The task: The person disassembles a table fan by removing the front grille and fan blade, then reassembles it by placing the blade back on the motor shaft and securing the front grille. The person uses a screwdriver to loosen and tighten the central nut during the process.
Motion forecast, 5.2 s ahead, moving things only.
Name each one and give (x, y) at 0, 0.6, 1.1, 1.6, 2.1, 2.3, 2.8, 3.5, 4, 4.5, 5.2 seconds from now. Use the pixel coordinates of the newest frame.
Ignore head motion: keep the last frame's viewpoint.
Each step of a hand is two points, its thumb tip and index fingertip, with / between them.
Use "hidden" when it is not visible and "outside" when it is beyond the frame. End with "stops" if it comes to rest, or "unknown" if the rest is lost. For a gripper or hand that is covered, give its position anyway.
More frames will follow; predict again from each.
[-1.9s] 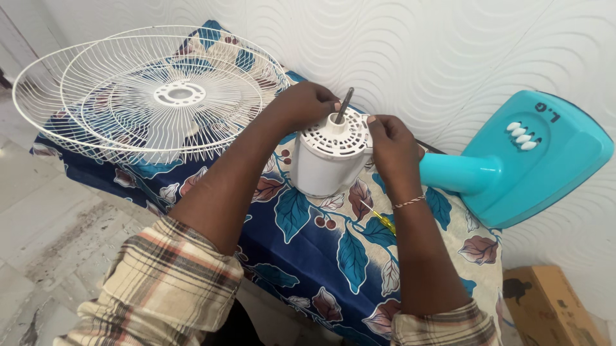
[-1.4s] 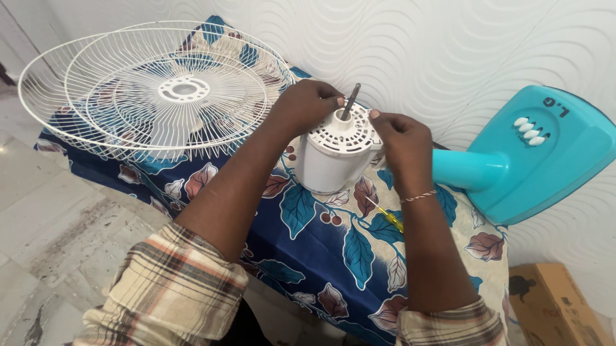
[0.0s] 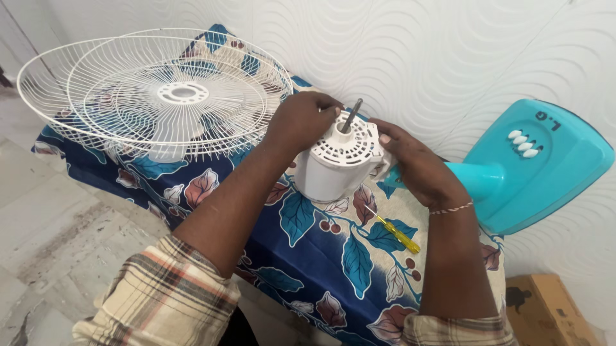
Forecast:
teal fan stand with white motor: (450, 179) (461, 180) (462, 182) (441, 180) (451, 182) (459, 183) (442, 182) (427, 180) (433, 181) (430, 184) (423, 181)
left hand: (337, 111)/(336, 108) (337, 111)/(338, 108) (340, 112)/(337, 109) (340, 114)/(336, 109) (339, 115)/(339, 112) (338, 115)/(338, 112) (337, 110)/(335, 108) (330, 108)/(333, 115) (315, 117)/(318, 126) (325, 128)/(326, 131) (245, 148)/(254, 157)
right hand: (379, 139)/(364, 127) (382, 163)/(378, 157) (382, 165)/(381, 135) (376, 125)/(367, 136) (368, 127)/(361, 133) (368, 127)/(362, 133) (374, 124)/(375, 128) (329, 112)/(347, 108) (336, 128)/(345, 114) (334, 122)/(343, 116) (361, 93)/(373, 87)

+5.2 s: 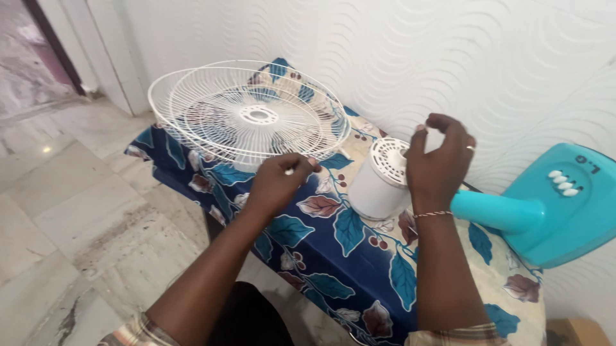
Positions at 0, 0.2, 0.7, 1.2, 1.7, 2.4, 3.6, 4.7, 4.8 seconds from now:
white wire rear fan grille: (258, 114) (258, 114) (258, 114) (259, 109) (271, 81) (380, 81) (408, 157) (400, 161) (402, 162)
left hand: (315, 161)/(318, 169) (266, 143)/(272, 151) (209, 123)/(189, 115) (198, 118)/(158, 109) (184, 106)/(168, 104) (251, 89)/(247, 68) (304, 125)/(297, 101) (285, 114)/(287, 133) (283, 104)/(285, 123)
right hand: (420, 124)/(431, 121) (393, 118)/(397, 116) (308, 156)/(310, 132) (308, 145)/(311, 145) (334, 135)/(333, 134) (496, 172)/(480, 165) (502, 265)/(503, 243) (534, 226)/(542, 202) (547, 226)/(553, 207)

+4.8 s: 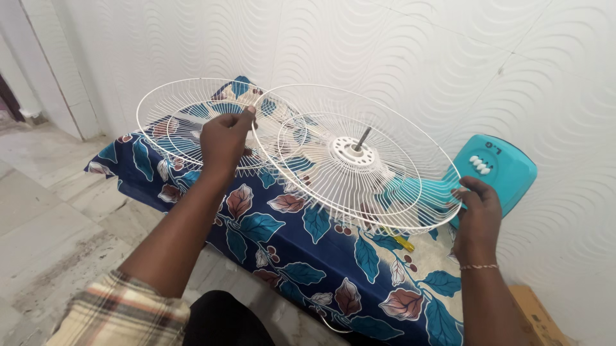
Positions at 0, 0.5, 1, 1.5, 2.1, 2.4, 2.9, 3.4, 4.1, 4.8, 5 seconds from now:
white plastic lock nut: hidden hidden hidden (349, 96) (381, 109) (382, 114) (357, 147) stops
left hand: (253, 108)/(255, 124) (259, 100)/(256, 109) (260, 85)/(255, 81) (352, 113)/(356, 88) (383, 97)/(373, 100) (353, 154)/(344, 135) (345, 169)/(353, 128) (343, 171)/(349, 134) (345, 171)/(352, 137) (342, 167)/(352, 119) (342, 166)/(347, 129)
right hand: (462, 190)/(465, 177) (461, 196)/(469, 188) (462, 193)/(465, 189) (419, 158)/(432, 134) (375, 127)/(390, 97) (378, 122)/(385, 104) (354, 160)/(361, 143) (356, 160)/(362, 139) (352, 159)/(365, 147) (369, 134)/(381, 127) (372, 133)/(381, 123)

